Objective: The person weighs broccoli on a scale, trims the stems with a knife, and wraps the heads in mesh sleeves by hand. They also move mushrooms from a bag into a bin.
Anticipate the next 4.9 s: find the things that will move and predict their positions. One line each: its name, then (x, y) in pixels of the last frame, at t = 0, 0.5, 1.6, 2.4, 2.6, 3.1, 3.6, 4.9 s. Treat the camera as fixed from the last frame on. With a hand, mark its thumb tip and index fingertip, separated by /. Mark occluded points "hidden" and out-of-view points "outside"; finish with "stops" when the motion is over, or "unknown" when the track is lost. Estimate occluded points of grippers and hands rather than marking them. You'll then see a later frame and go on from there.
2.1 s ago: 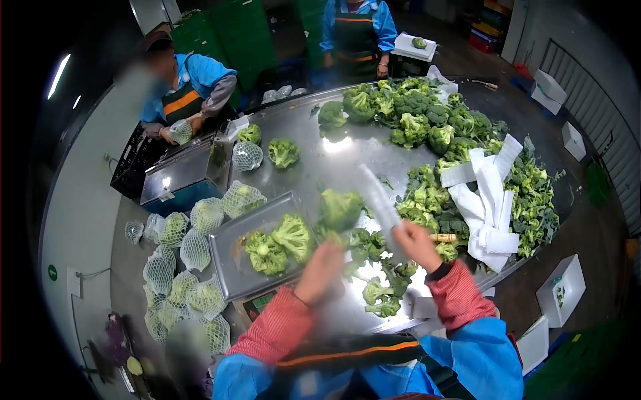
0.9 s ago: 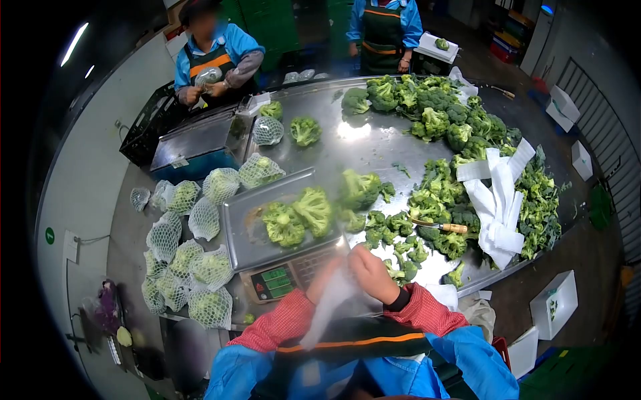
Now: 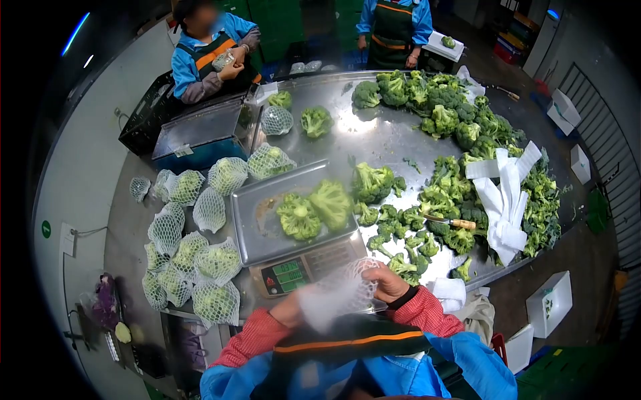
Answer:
white foam mesh sleeve: (335, 293) (334, 294) (316, 205) (320, 244) (320, 267) (326, 295) (335, 293) (371, 294)
pair of trimmed broccoli heads: (314, 210) (314, 210) (314, 210) (322, 236) (324, 259) (322, 300) (331, 300) (361, 302)
left hand: (322, 296)/(333, 285) (308, 290)/(315, 280) (285, 203)/(281, 201) (281, 220)/(294, 218) (276, 235)/(306, 236) (294, 285)/(309, 280) (300, 280)/(322, 277) (341, 271)/(353, 273)
right hand: (364, 274)/(351, 265) (356, 276)/(345, 271) (347, 182)/(358, 167) (365, 222)/(354, 222) (363, 246)/(353, 242) (368, 270)/(357, 268) (381, 261)/(364, 266) (428, 266)/(398, 257)

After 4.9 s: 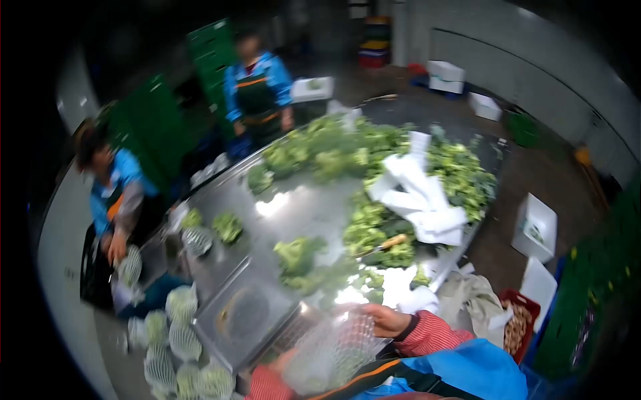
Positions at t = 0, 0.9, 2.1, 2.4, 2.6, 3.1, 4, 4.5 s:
white foam mesh sleeve: (334, 350) (324, 362) (248, 311) (237, 305) (229, 303) (228, 301) (227, 313) (225, 301)
pair of trimmed broccoli heads: (329, 360) (324, 372) (253, 312) (242, 306) (234, 305) (233, 303) (229, 315) (226, 303)
left hand: (301, 344)/(314, 340) (294, 353)/(310, 349) (226, 318)/(235, 306) (223, 317)/(234, 309) (224, 315)/(234, 309) (221, 314)/(231, 304) (221, 342)/(211, 343) (221, 312)/(213, 318)
right hand: (360, 306)/(333, 312) (352, 331)/(345, 333) (291, 303)/(287, 297) (281, 299)/(279, 296) (256, 309)/(244, 290) (249, 316)/(247, 311) (246, 297)/(244, 282) (248, 298)/(252, 283)

